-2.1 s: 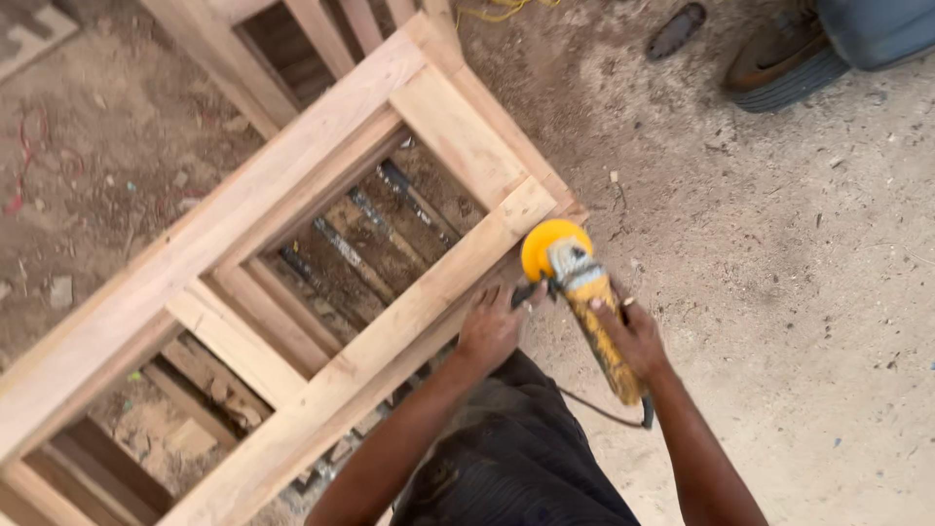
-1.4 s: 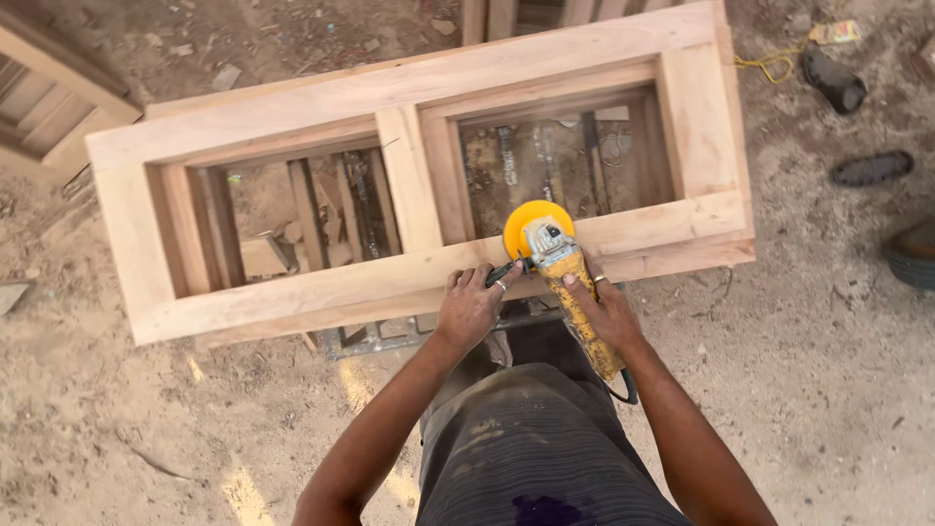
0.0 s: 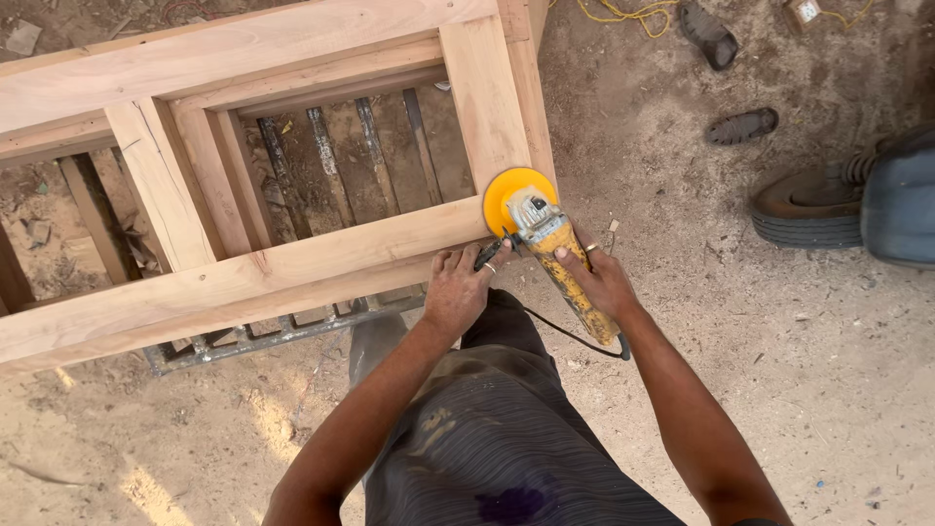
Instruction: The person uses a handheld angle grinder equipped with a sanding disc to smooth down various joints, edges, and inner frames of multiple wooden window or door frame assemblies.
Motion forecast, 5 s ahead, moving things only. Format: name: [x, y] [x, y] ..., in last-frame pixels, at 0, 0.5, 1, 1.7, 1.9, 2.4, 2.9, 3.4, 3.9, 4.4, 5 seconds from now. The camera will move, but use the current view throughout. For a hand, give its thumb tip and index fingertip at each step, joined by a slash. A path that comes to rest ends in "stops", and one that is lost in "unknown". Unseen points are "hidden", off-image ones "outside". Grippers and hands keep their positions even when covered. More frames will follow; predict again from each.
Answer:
yellow angle grinder: [552, 245] [604, 281] [553, 248] [569, 256] [567, 265] [429, 273] [558, 263] [579, 238] [547, 117] [528, 45] [534, 121]
left hand: [480, 277]/[506, 242] [524, 302]/[559, 270] [482, 281]/[504, 245] [496, 278]/[523, 244] [492, 291]/[517, 258] [374, 312]/[377, 280] [482, 290]/[508, 256] [511, 272]/[531, 238] [487, 154]/[502, 120] [466, 69]/[483, 37] [469, 159]/[483, 122]
right hand: [556, 249]/[571, 218] [611, 287]/[628, 259] [557, 257]/[574, 223] [576, 266]/[595, 237] [568, 274]/[585, 242] [429, 283]/[447, 239] [559, 273]/[575, 240] [587, 247]/[599, 219] [553, 113]/[569, 93] [530, 34]/[550, 23] [536, 123]/[553, 101]

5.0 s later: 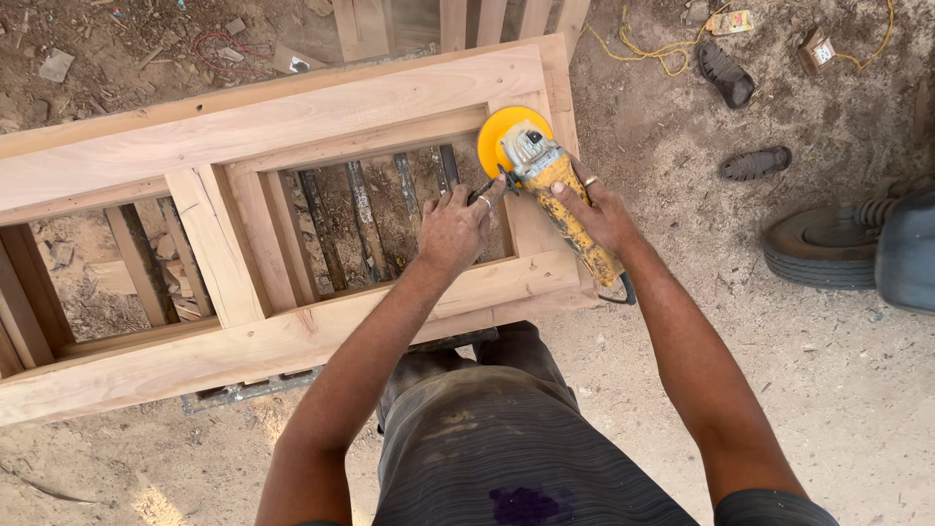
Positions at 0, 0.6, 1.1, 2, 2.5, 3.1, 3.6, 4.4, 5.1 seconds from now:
yellow angle grinder: [552, 181] [546, 270] [550, 320] [528, 203] [485, 122] [529, 193] [532, 267] [568, 375] [584, 158]
left hand: [486, 217]/[501, 180] [483, 294]/[500, 261] [482, 343]/[504, 312] [454, 199]/[485, 174] [411, 111]/[437, 88] [455, 183]/[488, 158] [462, 253]/[494, 231] [499, 370]/[531, 351] [519, 146]/[552, 121]
right hand: [556, 187]/[571, 157] [553, 276]/[568, 242] [555, 331]/[572, 294] [530, 206]/[553, 190] [481, 118]/[516, 93] [532, 197]/[547, 191] [534, 272]/[555, 245] [573, 384]/[594, 354] [590, 156]/[598, 144]

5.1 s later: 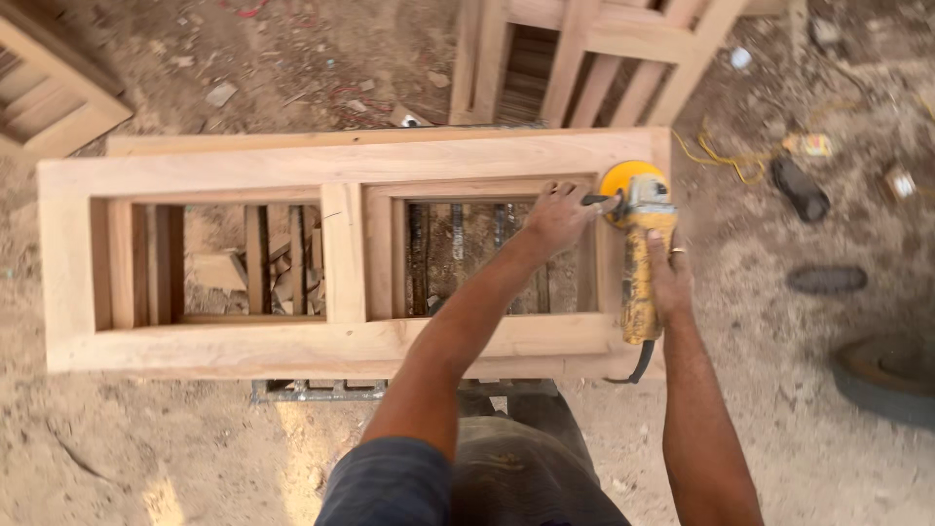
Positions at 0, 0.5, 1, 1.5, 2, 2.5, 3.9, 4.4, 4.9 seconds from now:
yellow angle grinder: [646, 237] [464, 169] [355, 169] [575, 181] [436, 170] [336, 199] [529, 384] [656, 397] [606, 358]
left hand: [584, 215]/[621, 198] [410, 181]/[426, 149] [297, 185]/[305, 162] [511, 183]/[545, 149] [390, 197]/[397, 160] [290, 240]/[293, 207] [464, 402]/[482, 371] [583, 392]/[616, 372] [538, 353]/[568, 327]
right hand: [654, 236]/[661, 226] [457, 166]/[488, 140] [344, 163]/[378, 134] [578, 176]/[583, 166] [426, 165]/[449, 138] [328, 200]/[349, 164] [531, 393]/[553, 351] [662, 409]/[682, 374] [609, 364]/[620, 338]

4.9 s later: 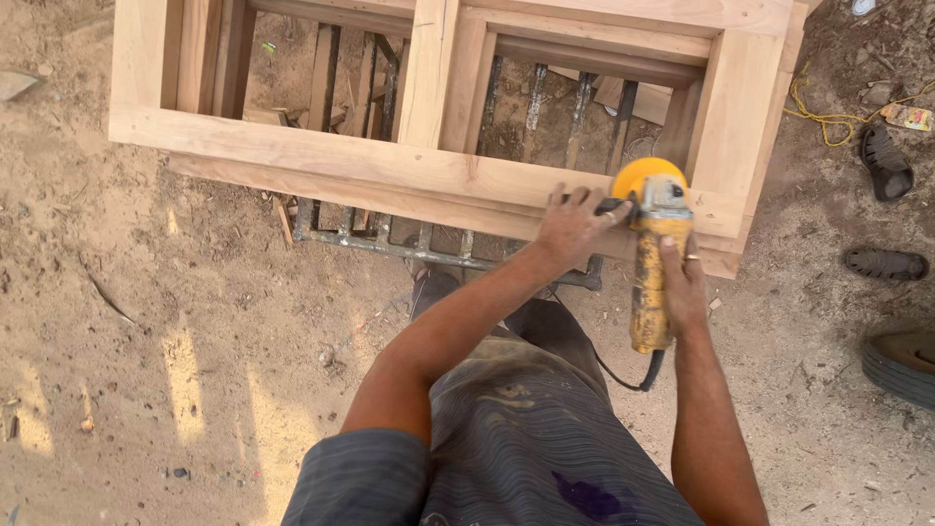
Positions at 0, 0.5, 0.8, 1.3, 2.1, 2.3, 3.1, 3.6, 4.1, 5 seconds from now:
yellow angle grinder: [660, 241] [440, 187] [326, 173] [392, 186] [710, 289] [741, 330] [415, 160] [222, 126] [171, 121] [287, 136]
left hand: [591, 229]/[630, 205] [377, 188]/[397, 164] [271, 188]/[280, 164] [335, 208]/[342, 183] [626, 270]/[675, 260] [666, 302]/[709, 301] [367, 191]/[378, 154] [192, 168]/[184, 133] [145, 165]/[134, 138] [251, 178]/[247, 141]
right hand: [666, 243]/[675, 229] [431, 185]/[470, 165] [307, 170]/[349, 142] [382, 191]/[415, 159] [720, 297]/[738, 284] [754, 339]/[752, 325] [409, 162]/[433, 136] [208, 122]/[243, 96] [155, 117]/[188, 89] [274, 137]/[308, 110]

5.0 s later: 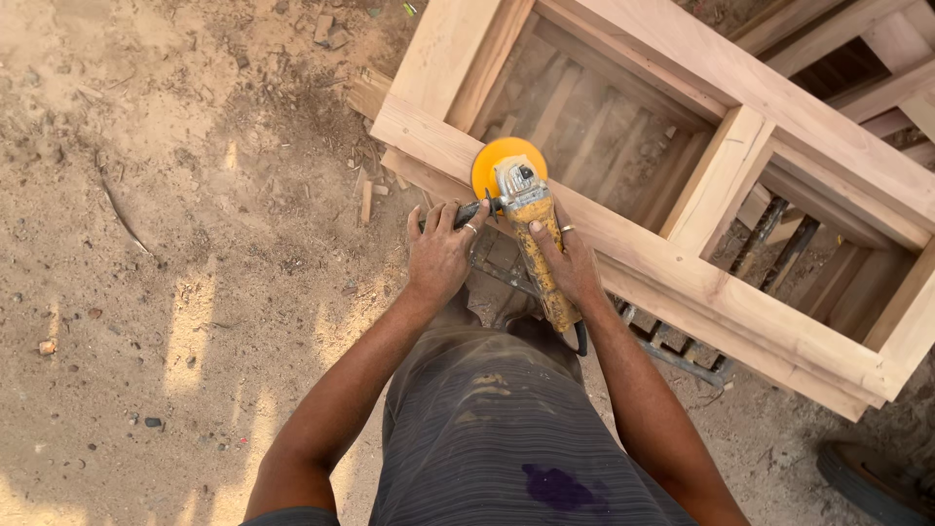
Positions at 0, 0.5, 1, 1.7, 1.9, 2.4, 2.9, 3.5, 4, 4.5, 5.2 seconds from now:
yellow angle grinder: [533, 221] [596, 255] [637, 284] [750, 360] [728, 331] [504, 209] [394, 133] [475, 16] [614, 78] [694, 154] [651, 210]
left hand: [466, 237]/[486, 206] [529, 265]/[556, 233] [569, 282]/[603, 256] [699, 327]/[735, 321] [673, 300]/[709, 292] [445, 223]/[459, 196] [335, 162]/[339, 129] [403, 11]/outside [545, 58]/[579, 35] [633, 121]/[676, 110] [580, 195]/[621, 172]
right hand: [536, 227]/[556, 199] [602, 265]/[623, 241] [644, 293]/[661, 272] [767, 367]/[759, 347] [739, 335]/[738, 316] [509, 211]/[526, 181] [389, 127]/[412, 101] outside [624, 69]/[637, 72] [713, 149]/[721, 155] [664, 214]/[678, 204]

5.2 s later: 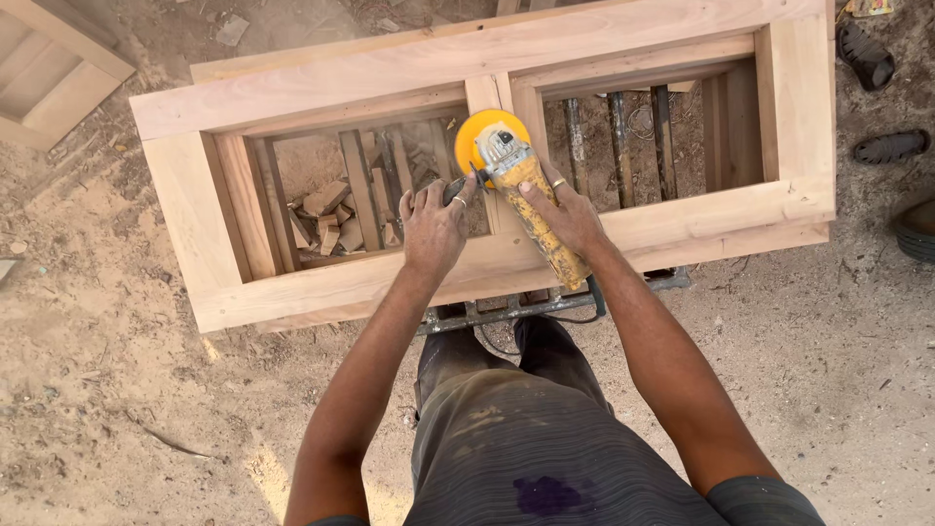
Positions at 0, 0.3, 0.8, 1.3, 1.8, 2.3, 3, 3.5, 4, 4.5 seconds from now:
yellow angle grinder: [522, 187] [527, 228] [519, 263] [657, 340] [705, 443] [705, 412] [700, 403] [712, 389] [704, 425] [721, 378]
two-opening wooden window frame: [501, 153] [501, 153] [501, 153] [501, 153] [450, 132] [512, 155] [517, 64] [462, 72] [465, 93] [443, 76]
left hand: [459, 216]/[473, 176] [464, 253]/[479, 219] [449, 297]/[467, 263] [523, 306]/[523, 271] [438, 264]/[455, 191] [473, 276]/[498, 202] outside outside [507, 119]/[481, 59] [450, 209]/[453, 125]
right hand: [526, 189]/[547, 160] [531, 230]/[549, 200] [525, 275]/[535, 237] [642, 369]/[659, 341] [694, 445]/[706, 448] [692, 412]/[703, 412] [690, 399]/[696, 405] [696, 391]/[709, 397] [696, 417]/[709, 417] [703, 369]/[723, 372]

